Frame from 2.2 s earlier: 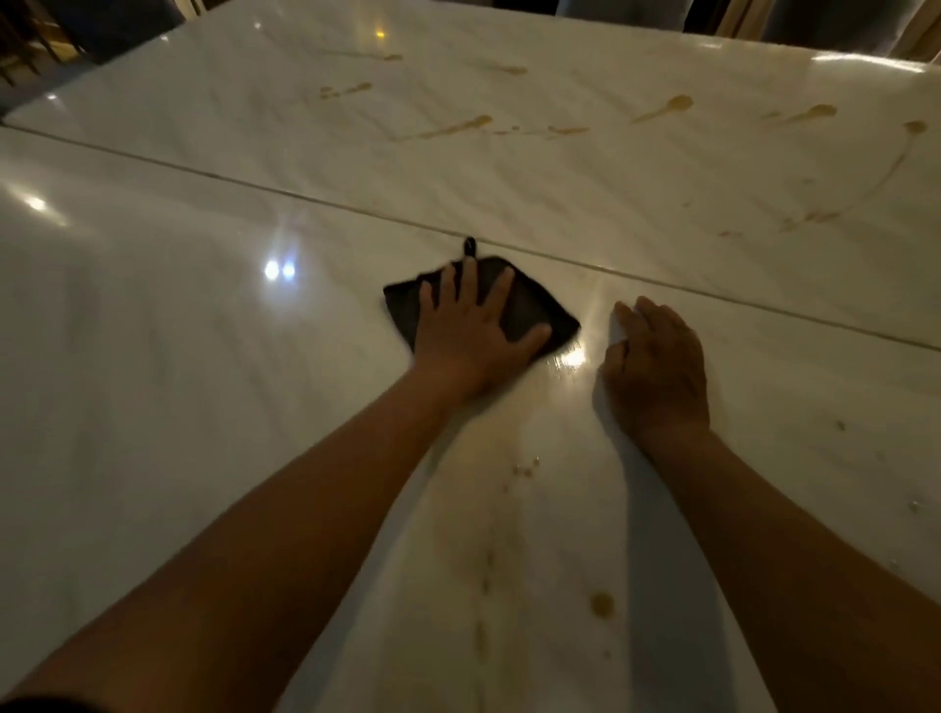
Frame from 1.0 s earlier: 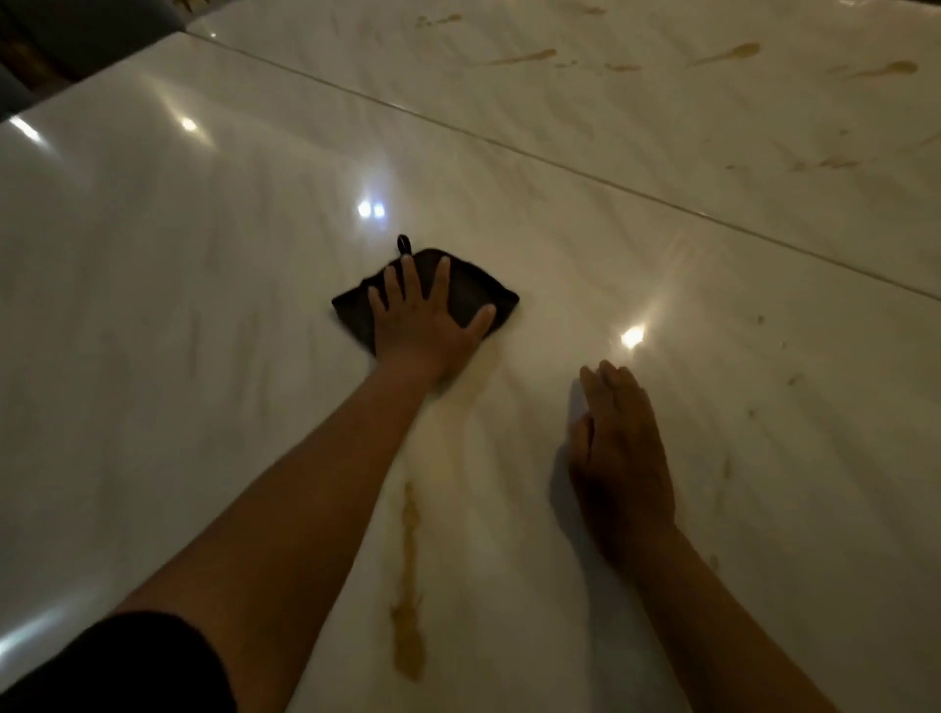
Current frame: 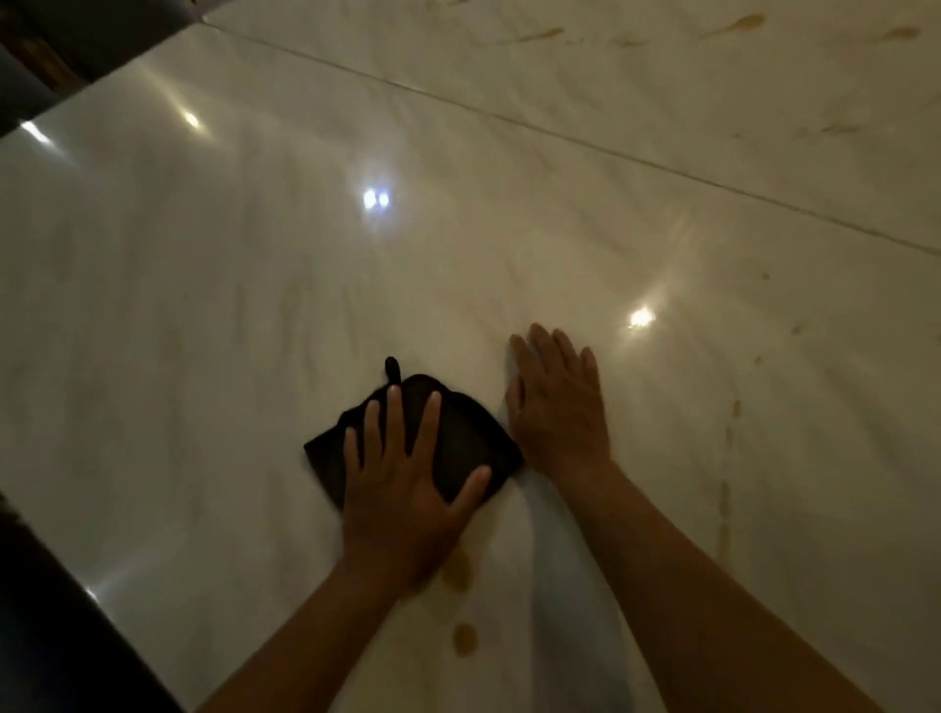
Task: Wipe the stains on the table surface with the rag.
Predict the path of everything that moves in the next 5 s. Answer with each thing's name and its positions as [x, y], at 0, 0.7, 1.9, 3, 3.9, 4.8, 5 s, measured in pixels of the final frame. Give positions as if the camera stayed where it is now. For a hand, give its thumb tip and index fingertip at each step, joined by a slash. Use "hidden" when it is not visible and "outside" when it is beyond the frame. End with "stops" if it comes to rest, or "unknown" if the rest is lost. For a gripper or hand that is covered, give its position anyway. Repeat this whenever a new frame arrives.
black rag with hanging loop: [412, 444] [401, 459] [312, 620] [225, 556] outside outside outside
left hand: [481, 470]/[431, 399] [470, 478]/[421, 406] [397, 615]/[324, 544] [299, 555]/[242, 491] outside outside/[613, 670] outside
right hand: [516, 375]/[520, 344] [553, 465]/[548, 420] [545, 624]/[515, 559] [376, 493]/[369, 448] outside outside outside/[871, 684]

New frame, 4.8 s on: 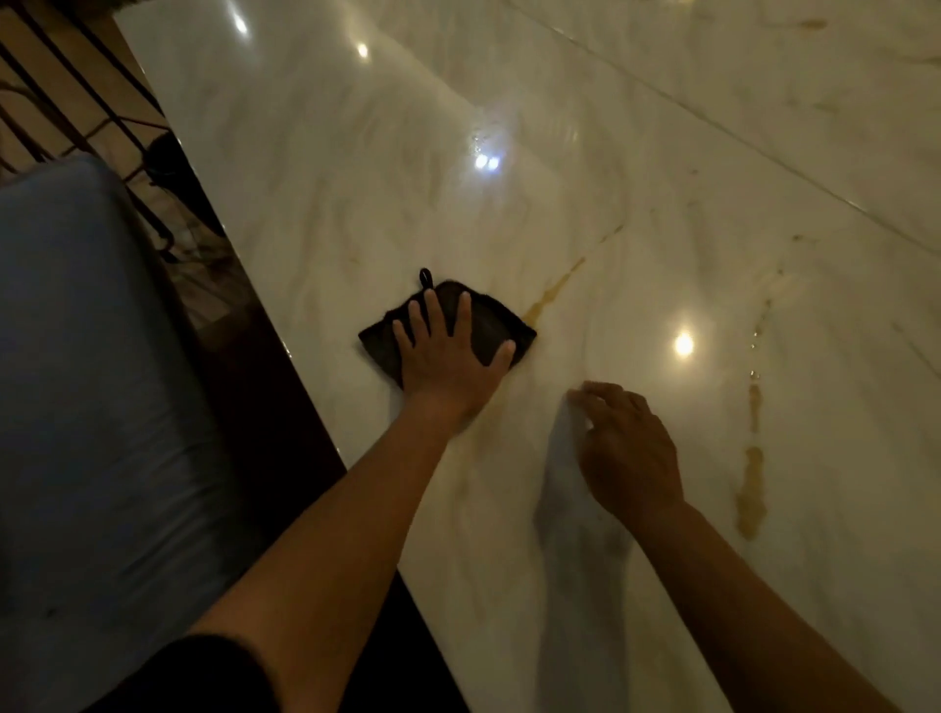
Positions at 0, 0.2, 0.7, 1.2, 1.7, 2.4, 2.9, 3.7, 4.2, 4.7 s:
black rag with hanging loop: [445, 337] [472, 378] [512, 290] [562, 207] [618, 188] [684, 149] [703, 155] [579, 219] [466, 302] [443, 428]
left hand: [509, 345]/[462, 299] [537, 399]/[497, 336] [563, 309]/[535, 257] [614, 221]/[585, 180] [667, 205]/[646, 161] [732, 167]/[714, 130] [739, 175]/[735, 137] [621, 241]/[608, 199] [506, 334]/[494, 278] [489, 466]/[475, 389]
right hand: [599, 426]/[578, 387] [610, 386]/[600, 348] [621, 332]/[618, 299] [661, 269]/[661, 256] [710, 242]/[708, 232] [708, 240]/[733, 220] [706, 238]/[732, 222] [689, 256]/[700, 237] [614, 364]/[631, 338] [574, 414]/[583, 385]

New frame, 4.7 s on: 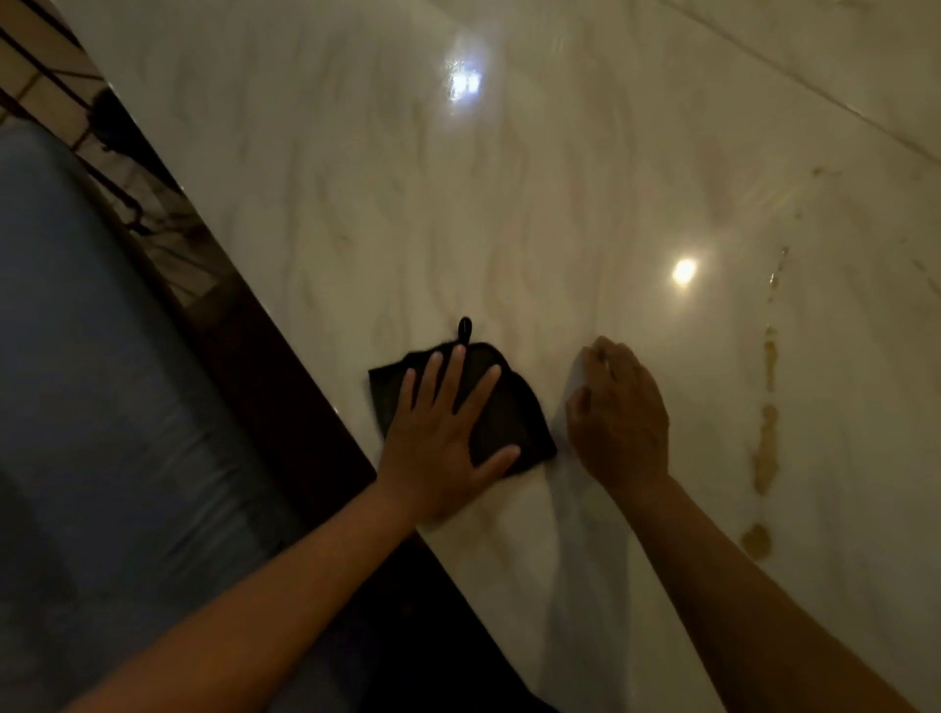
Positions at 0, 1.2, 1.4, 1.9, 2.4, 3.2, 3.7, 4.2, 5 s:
black rag with hanging loop: [459, 413] [630, 521] [632, 405] [675, 471] outside [599, 556] [705, 553] [778, 511] [741, 317]
left hand: [508, 447]/[487, 370] [699, 572]/[665, 474] [703, 444]/[660, 364] [760, 513]/[703, 423] outside/[717, 639] [682, 564]/[601, 498] [792, 583]/[722, 490] [867, 540]/[799, 450] [813, 320]/[744, 267]
right hand: [589, 389]/[596, 356] [841, 569]/[838, 516] [860, 578]/[852, 524] [879, 586]/[849, 528] outside/[831, 644] [868, 708]/[832, 641] [868, 549]/[858, 492] [868, 385]/[851, 346] [843, 300]/[837, 254]

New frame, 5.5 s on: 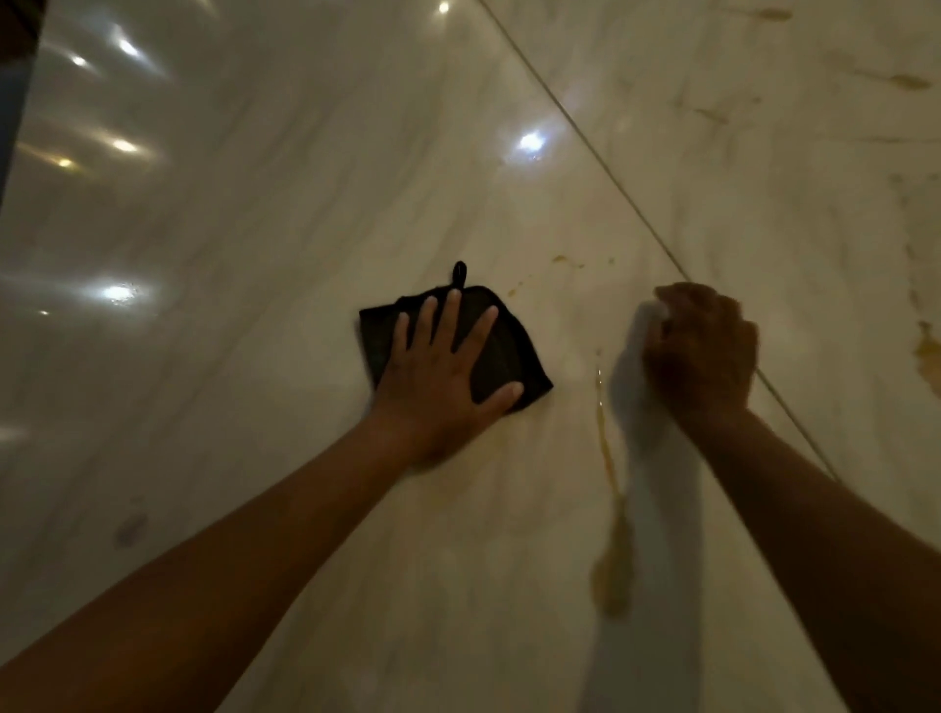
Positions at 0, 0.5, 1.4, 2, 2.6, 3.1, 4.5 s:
black rag with hanging loop: [451, 353] [552, 299] [603, 236] [631, 330] [600, 456] [566, 624] outside
left hand: [516, 384]/[487, 307] [613, 331]/[586, 260] [670, 261]/[633, 203] [698, 375]/[666, 298] [664, 501]/[643, 412] [623, 681]/[615, 560] outside
right hand: [660, 322]/[661, 300] [689, 330]/[714, 293] [740, 342]/[750, 307] [745, 446]/[766, 397] [757, 552]/[770, 500] outside/[745, 656] outside

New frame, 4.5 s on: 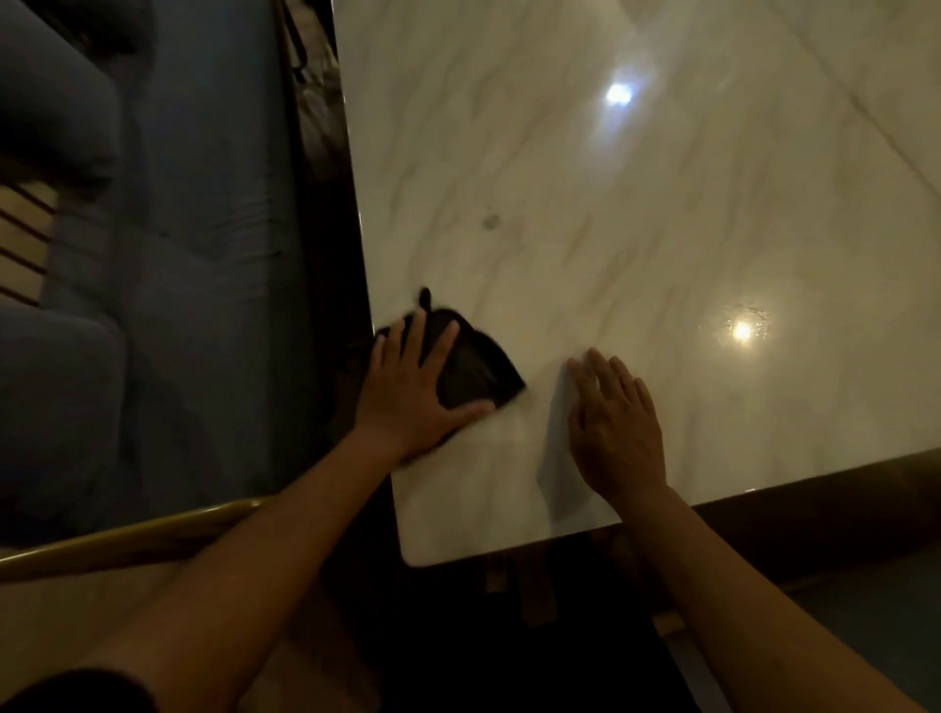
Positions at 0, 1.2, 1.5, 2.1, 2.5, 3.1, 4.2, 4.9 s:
black rag with hanging loop: [445, 368] [711, 298] [849, 328] outside outside outside outside outside
left hand: [490, 406]/[454, 327] [783, 333]/[737, 262] [903, 378]/[887, 296] outside outside outside outside outside
right hand: [580, 405]/[578, 362] [871, 365]/[882, 336] outside outside outside outside outside outside

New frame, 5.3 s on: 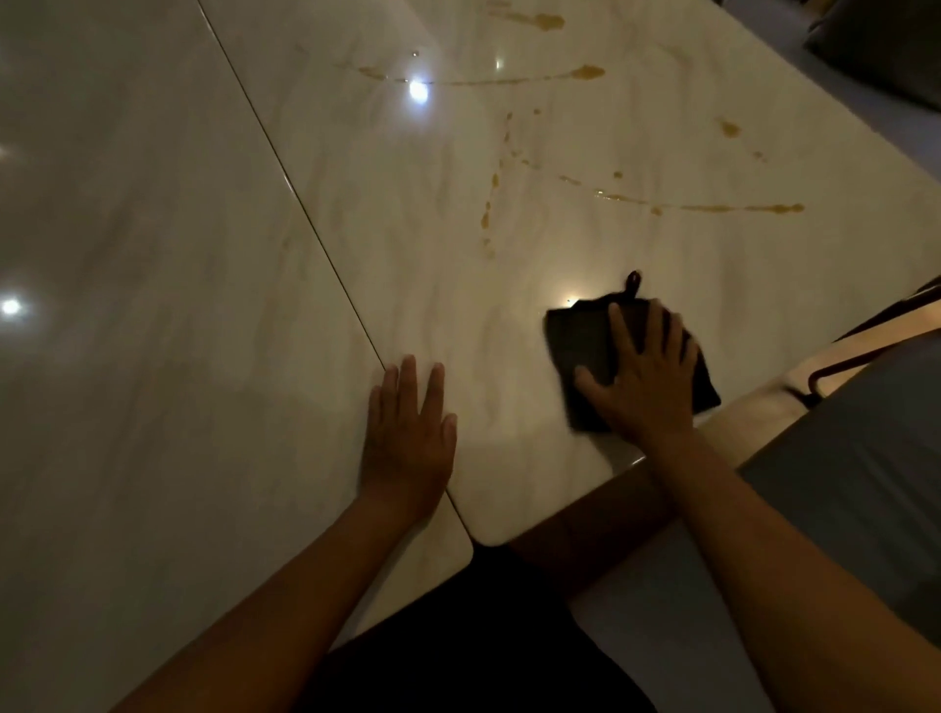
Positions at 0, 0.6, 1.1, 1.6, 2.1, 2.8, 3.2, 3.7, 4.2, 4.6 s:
black rag with hanging loop: [626, 365] [709, 348] [691, 346] [782, 258] [813, 219] [824, 172] [728, 106] [708, 107] [691, 197] [749, 180]
left hand: [447, 416]/[431, 366] [482, 436]/[480, 391] [569, 373]/[558, 323] [663, 286]/[642, 253] [720, 257]/[689, 236] [753, 224]/[727, 227] [764, 233]/[740, 233] [764, 242]/[742, 235] [802, 258]/[774, 271] [793, 251]/[760, 273]
right hand: [578, 371]/[615, 314] [662, 344]/[688, 311] [649, 349]/[659, 312] [749, 280]/[740, 239] [782, 238]/[774, 198] [828, 206]/[787, 181] [725, 132]/[688, 115] [715, 135]/[675, 123] [722, 212]/[687, 230] [783, 202]/[742, 212]

